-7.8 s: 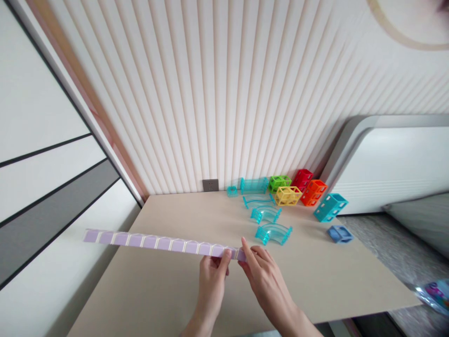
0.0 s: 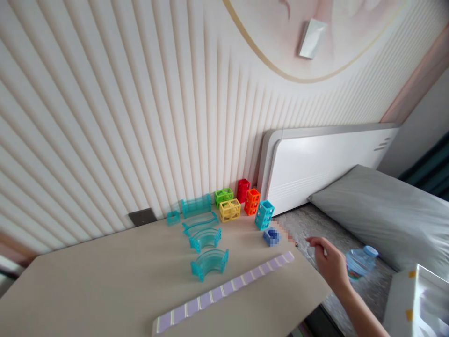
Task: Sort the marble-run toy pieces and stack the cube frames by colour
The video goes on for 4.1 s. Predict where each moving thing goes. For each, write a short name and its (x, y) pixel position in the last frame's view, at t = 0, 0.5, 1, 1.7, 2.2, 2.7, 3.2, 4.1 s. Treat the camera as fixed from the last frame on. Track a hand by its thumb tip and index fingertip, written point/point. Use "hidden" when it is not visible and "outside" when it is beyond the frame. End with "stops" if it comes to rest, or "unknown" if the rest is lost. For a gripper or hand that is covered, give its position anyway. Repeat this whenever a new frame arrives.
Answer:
clear teal curved track: (210, 263) (210, 263) (210, 263) (210, 263) (199, 265) (156, 271) (114, 279) (85, 279)
clear teal curved track: hidden hidden hidden hidden hidden hidden (131, 277) (117, 288)
clear teal shallow curved track: (201, 225) (201, 225) (201, 225) (201, 225) (201, 225) (201, 225) (194, 226) (122, 254)

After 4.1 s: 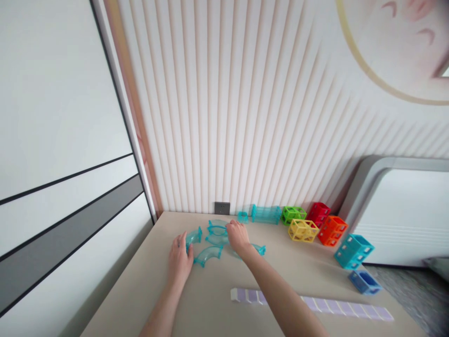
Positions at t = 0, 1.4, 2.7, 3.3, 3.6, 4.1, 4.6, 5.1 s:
clear teal straight track: (266, 213) (269, 215) (252, 225) (218, 232) (211, 237) (216, 236) stops
small clear teal connector: (243, 216) (243, 216) (243, 216) (243, 216) (243, 216) (231, 217) (230, 216) (235, 223)
right hand: (230, 229)/(226, 229) (248, 213)/(248, 210) (255, 231)/(255, 224) (222, 234)/(221, 228) (209, 246)/(204, 230) (227, 221)/(226, 216) (233, 217)/(233, 218) (236, 215)/(238, 210)

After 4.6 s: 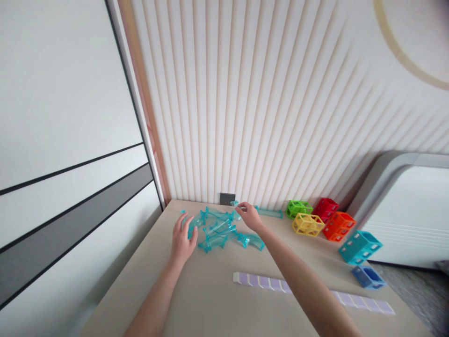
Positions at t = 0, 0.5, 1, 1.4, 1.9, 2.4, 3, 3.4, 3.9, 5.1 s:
clear teal straight track: (270, 213) (270, 213) (268, 214) (217, 212) (213, 211) stops
yellow double cube frame: (314, 225) (314, 225) (314, 225) (314, 225) (311, 225) (274, 219) (243, 249) (246, 246) (254, 211) (242, 220)
yellow cube frame: hidden hidden hidden hidden hidden hidden (232, 254) (227, 255) (219, 255) (220, 254)
left hand: (195, 226)/(194, 217) (206, 235)/(210, 229) (208, 235)/(209, 228) (207, 235)/(210, 228) (208, 233)/(208, 225) (232, 247)/(237, 234) (223, 254)/(218, 230) (218, 247)/(217, 229) (216, 247)/(213, 228) (222, 247)/(223, 231)
right hand: (238, 207)/(238, 208) (241, 206)/(243, 201) (258, 215)/(260, 209) (223, 217)/(219, 208) (297, 218)/(304, 211) (275, 222)/(278, 211) (245, 250)/(241, 242) (251, 244)/(245, 239) (256, 214)/(257, 209) (234, 217)/(233, 212)

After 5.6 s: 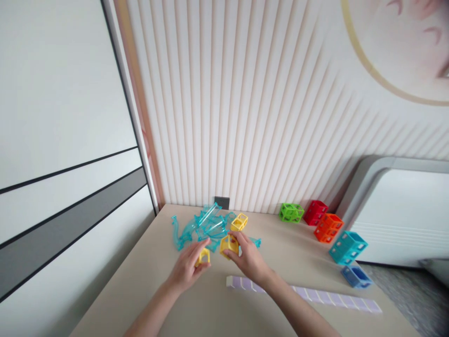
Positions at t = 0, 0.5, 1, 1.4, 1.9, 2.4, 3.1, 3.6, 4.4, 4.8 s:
yellow cube frame: (229, 246) (225, 210) (228, 213) stops
yellow cube frame: (203, 257) (171, 239) (171, 238) (170, 241) stops
green cube frame: hidden hidden hidden hidden (207, 254) (187, 237) (194, 204) (195, 212) stops
green cube frame: hidden hidden hidden hidden (210, 271) (188, 262) hidden hidden (192, 250) (189, 251)
green cube frame: (292, 213) (292, 213) (293, 210) (281, 221) (225, 249) (232, 241) (221, 217) (220, 212) stops
green cube frame: hidden hidden hidden hidden (224, 269) (233, 268) (229, 233) (227, 230) (210, 230) (213, 229)
left hand: (206, 261)/(208, 241) (171, 232)/(172, 232) (174, 234)/(173, 231) (185, 242)/(185, 231) (212, 261)/(206, 249) (192, 238)/(187, 234) (195, 208)/(191, 203) (194, 204)/(191, 204) (196, 244)/(199, 241) (194, 246)/(196, 245)
right hand: (225, 250)/(226, 235) (224, 216)/(226, 205) (283, 211)/(285, 206) (283, 215)/(281, 210) (228, 257)/(223, 246) (230, 246)/(227, 239) (221, 218)/(223, 221) (220, 213)/(222, 217) (200, 231)/(199, 223) (302, 223)/(298, 216)

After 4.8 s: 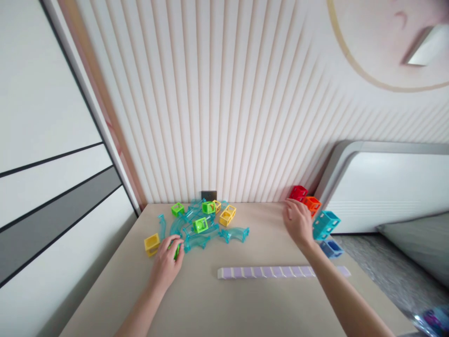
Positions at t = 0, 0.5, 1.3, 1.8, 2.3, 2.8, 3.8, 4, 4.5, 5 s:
blue cube frame: (331, 249) (331, 249) (321, 232) (236, 270) (145, 224) stops
teal cube frame: (330, 219) (328, 219) (324, 215) (249, 217) (255, 217) (241, 221) (172, 216) (170, 220) (170, 213) (170, 213)
teal cube frame: (325, 227) (323, 226) (317, 221) (238, 228) (242, 226) (238, 237) (211, 260) (214, 256) (207, 268) (193, 266)
teal cube frame: (320, 234) (318, 232) (310, 228) (225, 241) (229, 234) (235, 253) (218, 276) (221, 270) (221, 274) (224, 220)
left hand: (181, 245)/(184, 243) (184, 247)/(188, 245) (187, 252)/(193, 247) (233, 283)/(232, 260) (147, 232)/(142, 223) (148, 219)/(140, 220) (170, 220)/(168, 209) (169, 220)/(166, 209) (204, 273)/(206, 255) (191, 270)/(195, 258)
right hand: (286, 208)/(282, 202) (315, 225)/(341, 219) (309, 225)/(318, 232) (240, 232)/(237, 240) (242, 233)/(236, 232) (246, 236)/(235, 239) (218, 265)/(212, 245) (215, 265)/(216, 241) (208, 293)/(208, 253) (221, 213)/(220, 216)

